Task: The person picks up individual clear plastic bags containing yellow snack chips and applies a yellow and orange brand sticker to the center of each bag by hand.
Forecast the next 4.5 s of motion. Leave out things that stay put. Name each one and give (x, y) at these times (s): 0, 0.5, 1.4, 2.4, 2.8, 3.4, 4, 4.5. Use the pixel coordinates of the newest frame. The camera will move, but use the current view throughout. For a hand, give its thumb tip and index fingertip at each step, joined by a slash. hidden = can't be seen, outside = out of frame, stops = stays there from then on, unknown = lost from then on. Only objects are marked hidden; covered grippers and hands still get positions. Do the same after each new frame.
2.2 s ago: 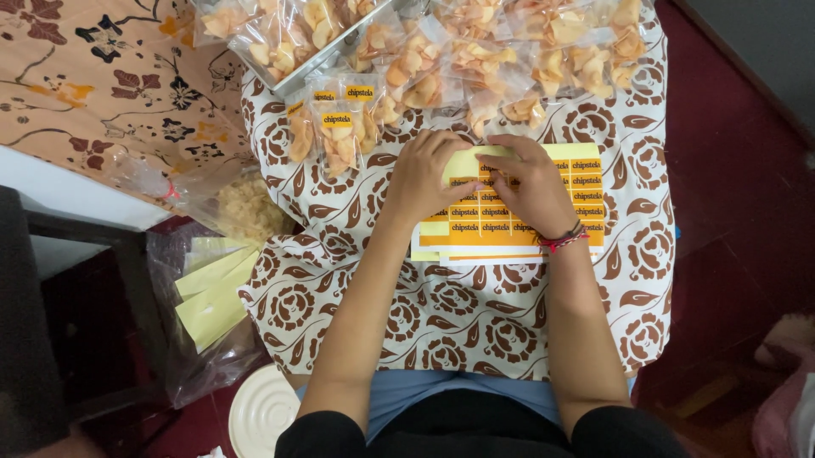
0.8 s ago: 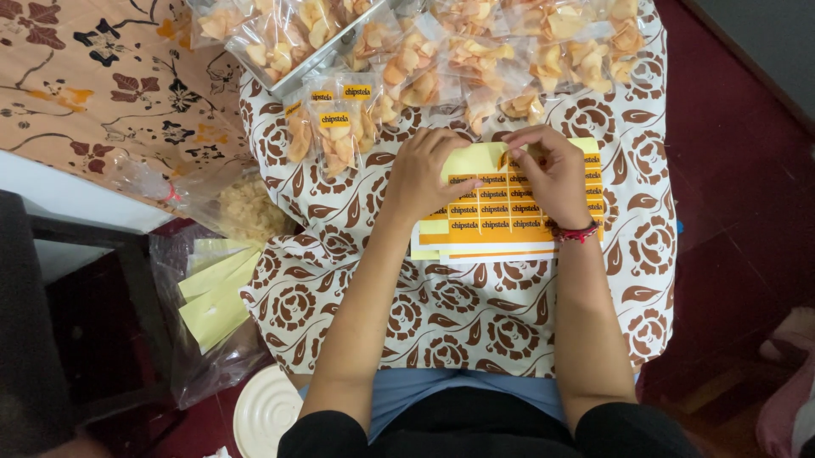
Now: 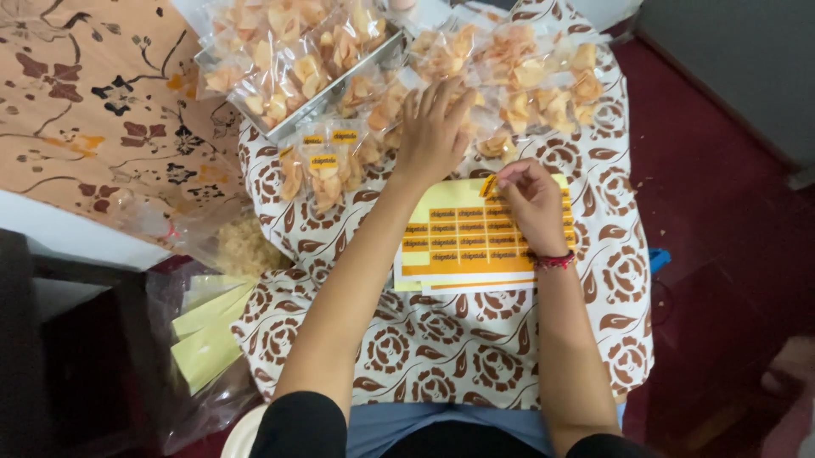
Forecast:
yellow-orange chipstela sticker: (488, 186) (491, 186) (508, 175) (487, 215) (487, 213) (484, 213) stops
clear plastic bag of chips: (461, 127) (459, 132) (441, 195) (463, 217) stops
left hand: (459, 128)/(471, 93) (446, 138)/(459, 117) (452, 203)/(451, 176) (461, 209)/(464, 205) stops
right hand: (501, 184)/(501, 175) (507, 183)/(505, 177) (518, 175)/(522, 170) (488, 201)/(487, 204) (487, 198)/(487, 203) (486, 200)/(483, 204) (484, 201)/(483, 203) (480, 205)/(479, 192)

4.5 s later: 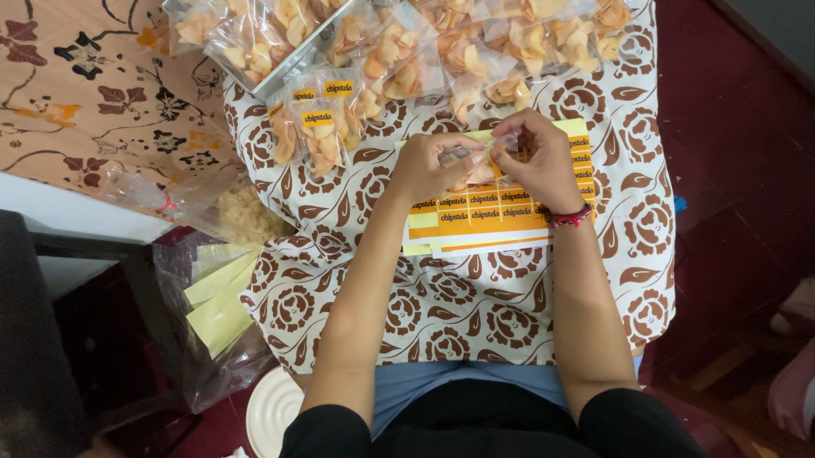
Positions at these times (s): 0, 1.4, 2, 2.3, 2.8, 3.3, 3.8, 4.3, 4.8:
yellow-orange chipstela sticker: (495, 163) (470, 130) (462, 137) (461, 138) (462, 139) (461, 137) (459, 137) (459, 137) (469, 141)
clear plastic bag of chips: (472, 169) (469, 151) (463, 157) (462, 157) (461, 158) (462, 157) (460, 158) (461, 157) (469, 162)
left hand: (474, 159)/(480, 149) (471, 133)/(467, 117) (485, 143)/(473, 134) (482, 143)/(471, 141) (479, 142)/(466, 138) (477, 139)/(464, 134) (475, 138)/(464, 136) (474, 139)/(466, 137) (471, 139)/(471, 133)
right hand: (495, 156)/(495, 142) (488, 138)/(495, 127) (479, 140)/(483, 136) (479, 141)/(483, 136) (479, 140)/(485, 135) (476, 142)/(484, 136) (475, 145)/(481, 132) (479, 146)/(483, 139) (488, 145)/(498, 143)

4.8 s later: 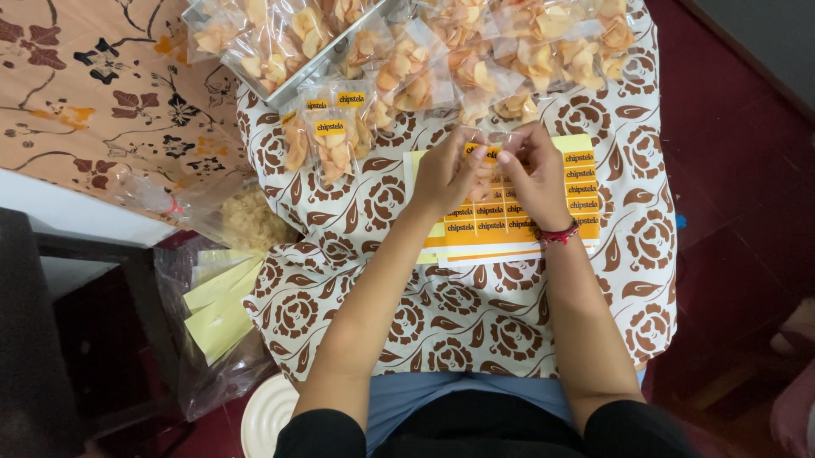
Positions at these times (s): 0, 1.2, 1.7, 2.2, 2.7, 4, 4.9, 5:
left hand: (483, 148)/(483, 143) (494, 162)/(483, 161) (485, 160)/(491, 172) (489, 164)/(484, 174) (476, 147)/(472, 185) (471, 143)/(473, 139) (483, 142)/(477, 153) (485, 141)/(480, 153)
right hand: (500, 154)/(509, 153) (511, 142)/(504, 179) (513, 143)/(512, 180) (500, 148)/(506, 185) (500, 144)/(504, 191) (492, 152)/(489, 140) (498, 147)/(497, 148) (503, 145)/(499, 147)

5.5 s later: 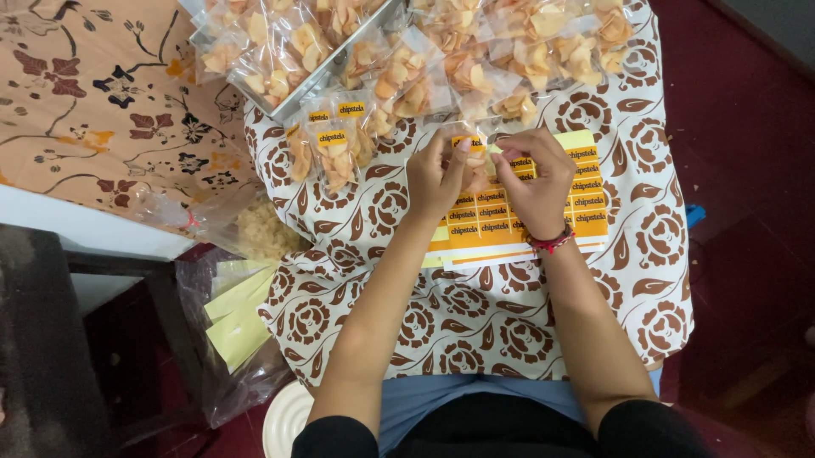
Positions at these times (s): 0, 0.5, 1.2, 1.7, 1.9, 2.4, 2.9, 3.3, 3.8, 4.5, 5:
yellow-orange chipstela sticker: (469, 144) (463, 145) (468, 150) (470, 151) (469, 151) (471, 151) (480, 156) (475, 158) (480, 154) stops
left hand: (466, 140)/(472, 136) (476, 145)/(466, 133) (477, 145)/(473, 138) (478, 147)/(476, 137) (477, 147)/(477, 137) (476, 148)/(478, 136) (471, 149)/(487, 152) (455, 144)/(483, 153) (465, 149)/(487, 152) (460, 161)/(488, 154) (464, 150)/(488, 142)

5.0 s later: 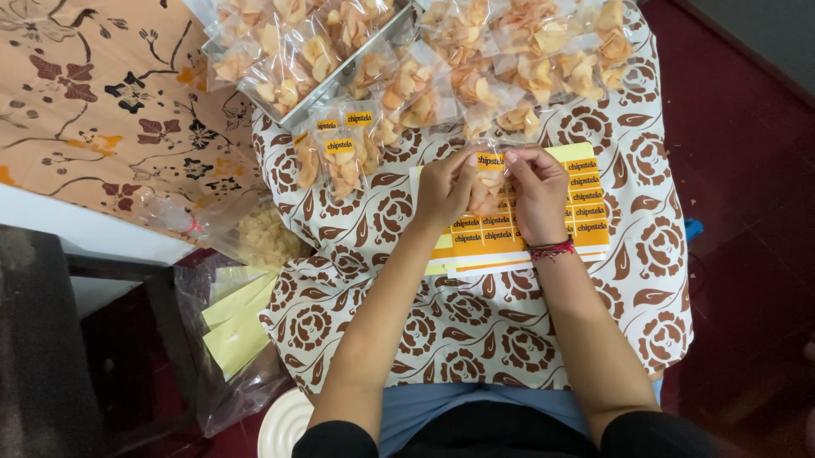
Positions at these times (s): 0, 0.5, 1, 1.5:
yellow-orange chipstela sticker: (490, 162) (507, 152) (496, 159) (492, 161)
left hand: (470, 160)/(493, 153) (479, 158)/(485, 150) (473, 158)/(477, 150) (471, 160)/(469, 156)
right hand: (508, 153)/(505, 154) (530, 148)/(526, 150) (522, 153)/(518, 154) (516, 154)/(514, 154)

